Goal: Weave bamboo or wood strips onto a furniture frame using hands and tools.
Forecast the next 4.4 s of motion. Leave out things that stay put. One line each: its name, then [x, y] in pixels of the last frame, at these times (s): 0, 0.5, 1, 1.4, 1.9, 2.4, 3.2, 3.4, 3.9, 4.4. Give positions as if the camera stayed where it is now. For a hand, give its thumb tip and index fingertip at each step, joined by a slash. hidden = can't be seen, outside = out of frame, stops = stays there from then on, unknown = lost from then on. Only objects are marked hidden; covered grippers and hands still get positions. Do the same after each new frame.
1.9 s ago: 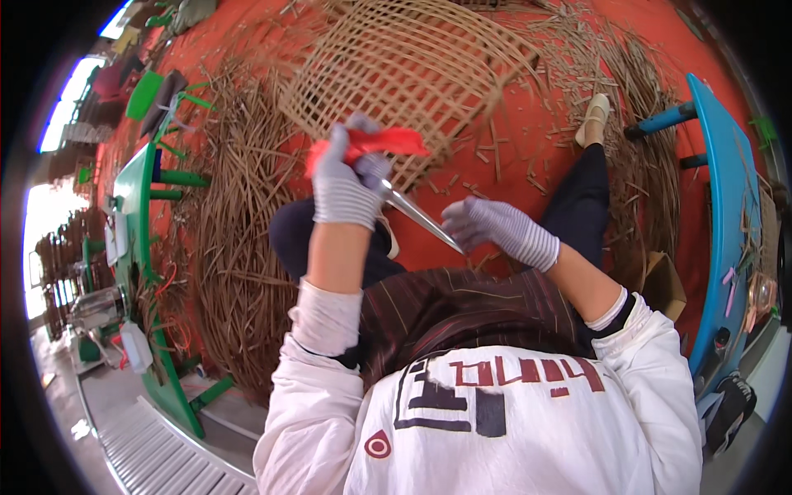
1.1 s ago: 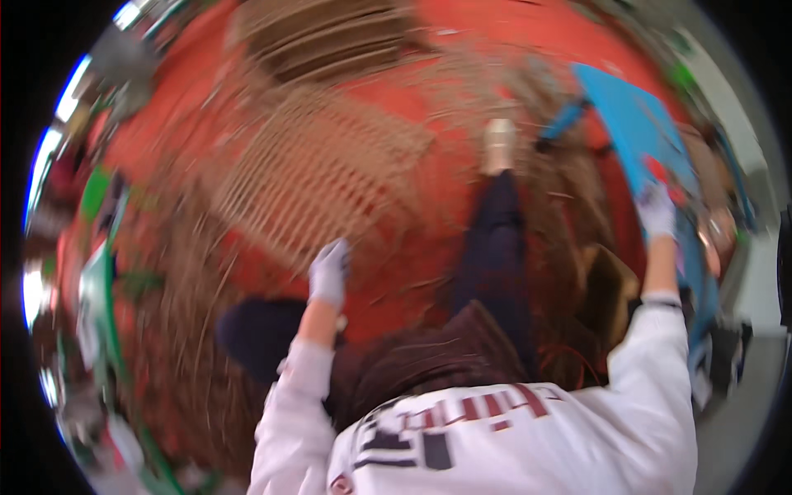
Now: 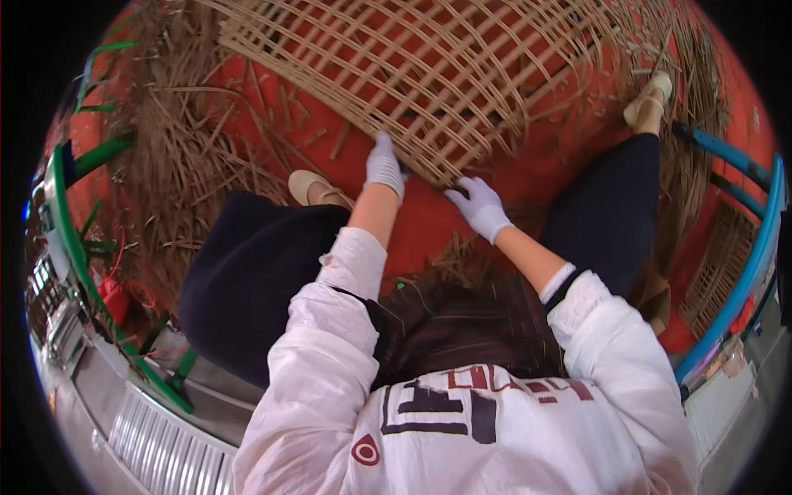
woven lattice furniture frame: [433, 62] [423, 24] [434, 18] [445, 20] [445, 28] [450, 29] outside outside outside outside
left hand: [378, 128]/[394, 139] [378, 123]/[394, 139] [465, 141]/[462, 149] [390, 124]/[394, 128] [280, 129]/[274, 112] [274, 70]/[279, 85] [561, 304]/[477, 209] [632, 369]/[621, 315] [632, 381]/[675, 342] [626, 380]/[674, 344]
right hand: [450, 194]/[461, 186] [488, 236]/[494, 247] [524, 252]/[530, 256] [550, 234]/[555, 238] [534, 211]/[539, 199] [511, 199]/[522, 190] [619, 362]/[656, 355] [629, 427]/[718, 423] [674, 428]/[741, 371] [680, 422]/[721, 406]

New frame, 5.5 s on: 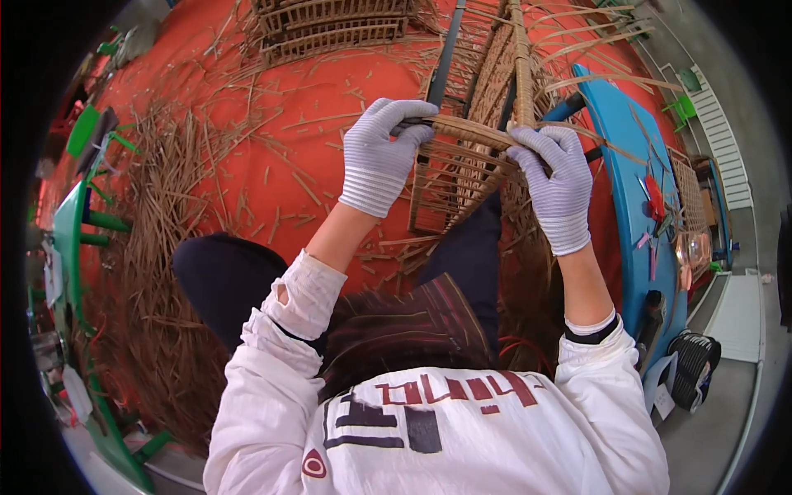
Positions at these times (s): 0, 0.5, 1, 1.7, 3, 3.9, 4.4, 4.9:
woven lattice furniture frame: [480, 111] [476, 110] [471, 107] [469, 101] [355, 113] [353, 169] stops
left hand: [426, 129]/[431, 107] [407, 118]/[421, 101] [446, 123]/[448, 105] [431, 125]/[436, 106] [246, 141]/[238, 137] [298, 209]/[294, 194] [321, 210]/[320, 195] [324, 211]/[323, 199]
right hand: [515, 154]/[520, 133] [528, 151]/[529, 136] [535, 151]/[535, 136] [544, 159]/[546, 143] [391, 211]/[397, 194] [363, 212]/[363, 199] [354, 212]/[355, 199] [354, 212]/[357, 201]

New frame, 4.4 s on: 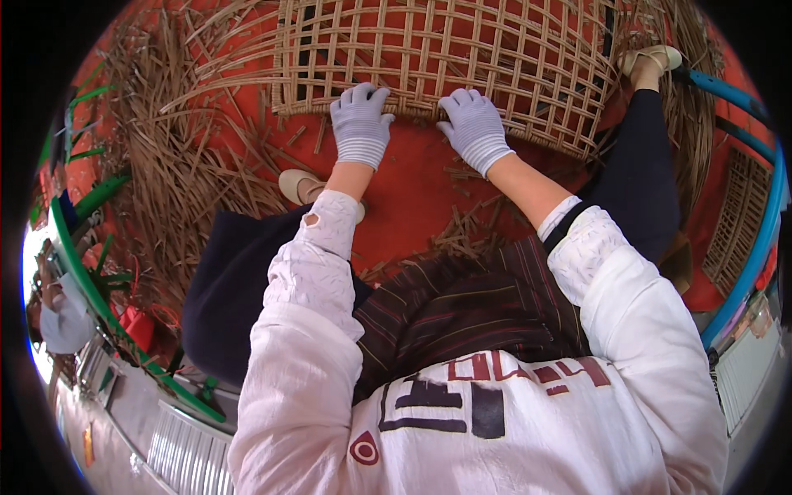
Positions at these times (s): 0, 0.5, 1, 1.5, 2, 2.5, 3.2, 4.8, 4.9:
woven lattice furniture frame: [439, 57] [439, 61] [442, 63] [441, 65] [436, 51] [435, 51] [436, 52] [462, 51] [463, 51]
left hand: [390, 117]/[387, 94] [395, 117]/[393, 101] [398, 118]/[393, 103] [408, 119]/[407, 101] [329, 111]/[311, 93] [318, 118]/[317, 100] [290, 121]/[281, 104] [463, 127]/[467, 113] [464, 127]/[467, 114]
right hand: [444, 123]/[447, 103] [443, 123]/[450, 107] [443, 124]/[451, 110] [437, 123]/[440, 105] [432, 121]/[431, 107] [431, 121]/[432, 107] [431, 123]/[431, 105] [504, 132]/[509, 122] [503, 132]/[509, 122]

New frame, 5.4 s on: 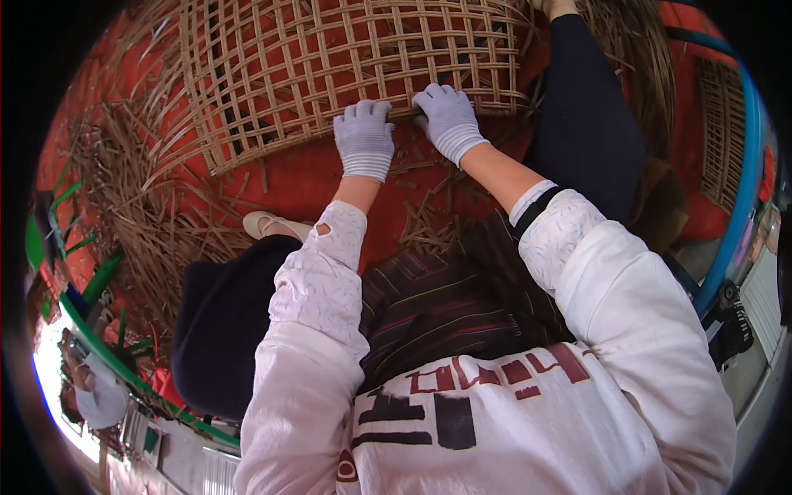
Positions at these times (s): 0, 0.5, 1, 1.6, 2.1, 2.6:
left hand: [390, 123]/[388, 111] [412, 122]/[416, 107] [444, 118]/[444, 103] [435, 117]/[442, 107] [433, 118]/[442, 109] [338, 140]/[330, 119]
right hand: [420, 118]/[419, 104] [460, 108]/[465, 96] [477, 112]/[478, 97] [498, 117]/[501, 104] [497, 118]/[501, 106] [395, 124]/[389, 108]

